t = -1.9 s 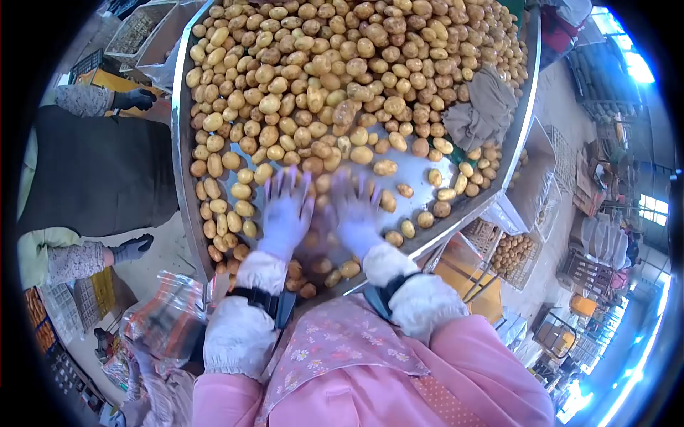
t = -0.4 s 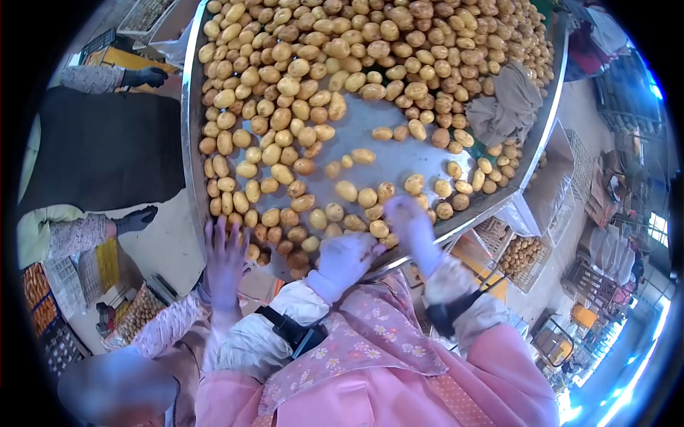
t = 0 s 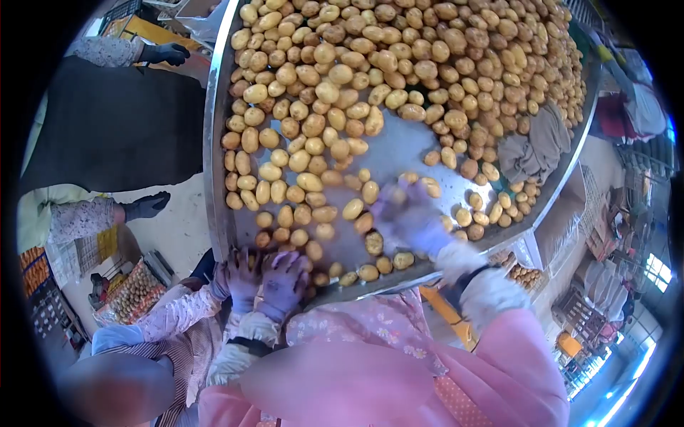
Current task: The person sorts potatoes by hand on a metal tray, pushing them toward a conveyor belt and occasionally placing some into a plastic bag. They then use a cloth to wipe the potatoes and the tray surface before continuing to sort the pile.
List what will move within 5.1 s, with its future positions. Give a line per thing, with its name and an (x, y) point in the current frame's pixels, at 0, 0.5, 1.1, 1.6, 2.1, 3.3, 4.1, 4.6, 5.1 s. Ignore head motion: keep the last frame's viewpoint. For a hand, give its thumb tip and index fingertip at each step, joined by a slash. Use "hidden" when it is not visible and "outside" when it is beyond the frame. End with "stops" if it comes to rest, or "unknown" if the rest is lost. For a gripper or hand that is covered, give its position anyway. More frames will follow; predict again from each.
left hand: (304, 277)/(304, 259) (303, 188)/(290, 157) (305, 217)/(301, 193) (350, 257)/(358, 230) (318, 224)/(322, 198) (357, 206)/(363, 189) (386, 300)/(403, 279) (317, 297)/(328, 282) (302, 166)/(290, 139)
right hand: (388, 227)/(376, 209) (367, 209)/(354, 188) (411, 114)/(427, 88) (431, 198)/(452, 174) (384, 114)/(404, 84) (401, 230)/(407, 219) (463, 294)/(470, 276) (363, 244)/(359, 229) (360, 178)/(349, 163)

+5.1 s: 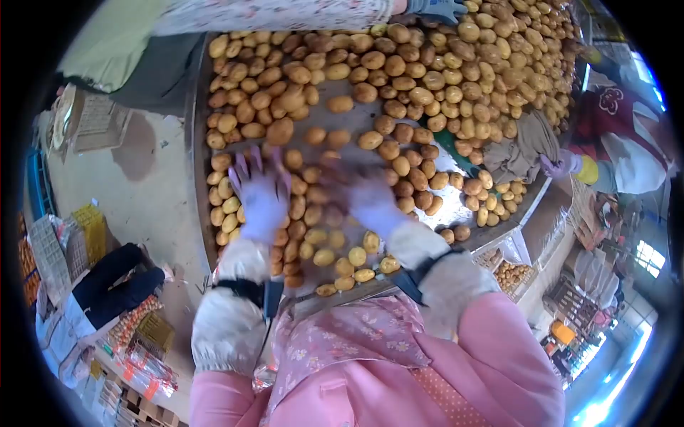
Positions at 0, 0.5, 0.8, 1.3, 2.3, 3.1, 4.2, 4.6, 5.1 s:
left hand: (285, 175)/(272, 148) (280, 282)/(286, 261) (350, 228)/(364, 206) (253, 212)/(246, 187) (287, 294)/(289, 278) (273, 219)/(265, 196) (364, 205)/(370, 187) (329, 287)/(341, 273) (320, 172)/(317, 137)
right hand: (344, 185)/(332, 171) (506, 279)/(517, 273) (419, 219)/(439, 201) (370, 101)/(404, 77) (437, 289)/(444, 272) (386, 122)/(407, 91) (430, 263)/(428, 245) (458, 281)/(467, 268) (446, 159)/(449, 138)

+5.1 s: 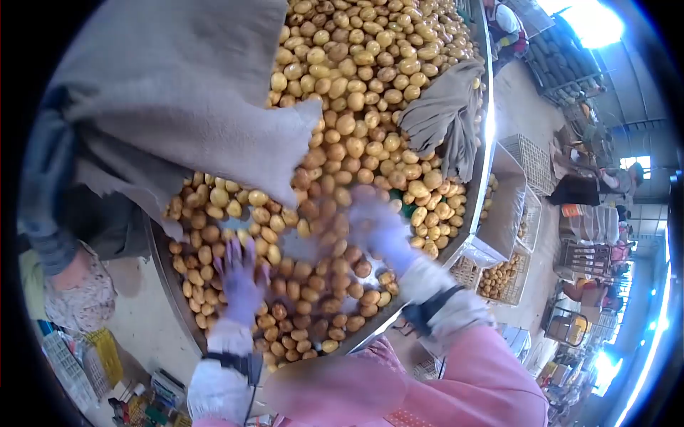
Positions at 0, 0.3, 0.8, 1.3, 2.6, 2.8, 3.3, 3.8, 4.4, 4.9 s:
gray-brown cloth: (448, 114) (446, 113) (319, 289) (262, 334) (323, 257) (310, 233) (366, 238) (392, 160) (348, 175) (351, 199)
small yellow potato: hidden (286, 270) (242, 342) hidden hidden hidden hidden hidden hidden hidden
left hand: (263, 266)/(250, 239) (287, 283)/(282, 262) (262, 345)/(267, 332) outside/(112, 384) (299, 287)/(295, 269) (305, 236)/(293, 232) (342, 229)/(351, 206) (407, 140)/(404, 115) (336, 161)/(331, 148) (333, 203)/(326, 196)
right hand: (350, 221)/(353, 198) (389, 139)/(392, 133) (391, 256)/(372, 256) (441, 157)/(438, 150) (331, 264)/(319, 244) (319, 226)/(315, 205) (396, 206)/(399, 200) (408, 146)/(417, 125) (357, 157)/(356, 130) (388, 204)/(383, 177)

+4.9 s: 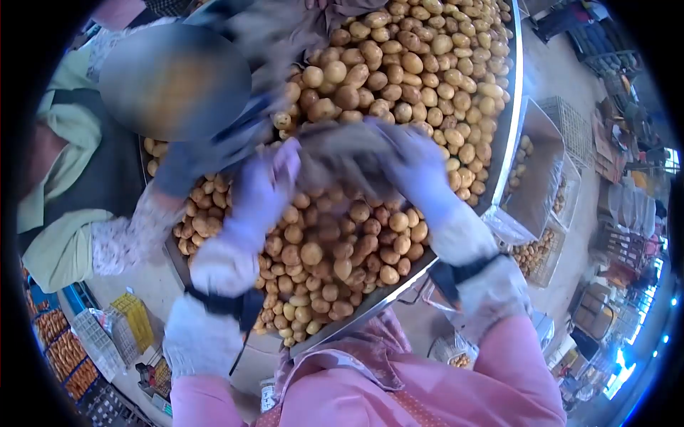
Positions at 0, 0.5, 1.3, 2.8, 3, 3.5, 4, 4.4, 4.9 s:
gray-brown cloth: (342, 158) (324, 188) (305, 202) (382, 125) stops
left hand: (302, 164)/(299, 157) (297, 189)/(296, 170) (290, 220)/(274, 195) (309, 339)/(309, 323) (311, 340)/(309, 325) (273, 359)/(264, 348) (270, 328)/(269, 319) (286, 338)/(279, 325) (265, 322)/(251, 305)
right hand: (374, 163)/(367, 130) (333, 183)/(331, 163) (294, 177)/(274, 156) (372, 176)/(375, 149) (235, 321)/(224, 317) (301, 247)/(286, 236) (298, 240)/(288, 227) (320, 322)/(304, 310) (320, 313)/(307, 290)

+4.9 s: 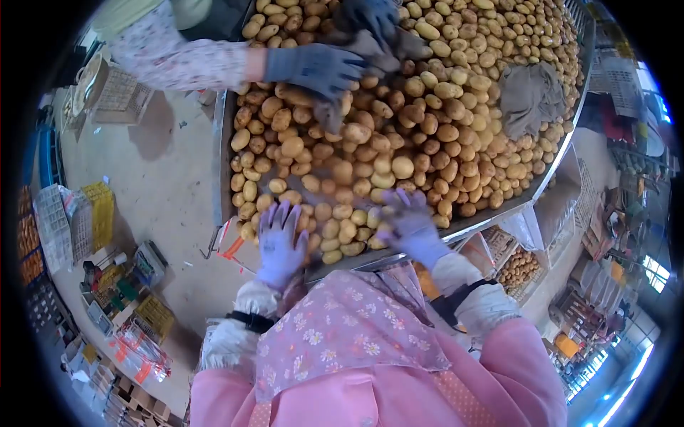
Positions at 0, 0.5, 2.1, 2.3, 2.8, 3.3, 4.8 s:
left hand: (306, 228)/(301, 202) (283, 186)/(268, 160) (258, 198)/(249, 174) (287, 150)/(277, 123) (280, 158)/(278, 133) (333, 257)/(339, 233) (319, 258)/(329, 243)
right hand: (376, 235)/(371, 206) (322, 153)/(333, 114) (361, 168)/(374, 131) (326, 146)/(335, 114) (322, 230)/(314, 219) (408, 215)/(419, 193) (512, 252)/(521, 246)

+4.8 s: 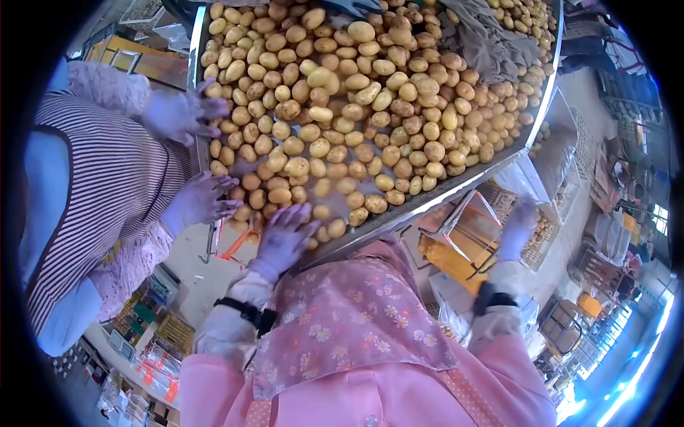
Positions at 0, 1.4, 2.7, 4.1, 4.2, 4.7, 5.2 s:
left hand: (308, 238)/(316, 221) (287, 248)/(287, 231) (315, 226)/(315, 203) (303, 174)/(307, 156) (322, 179)/(320, 156) (305, 234)/(310, 212) (297, 221)/(284, 200)
right hand: (514, 204)/(523, 197) (351, 151)/(350, 118) (343, 182)/(337, 174) (387, 159)/(385, 144) (392, 184)/(384, 175) (471, 186)/(480, 169) (290, 179)/(270, 177)

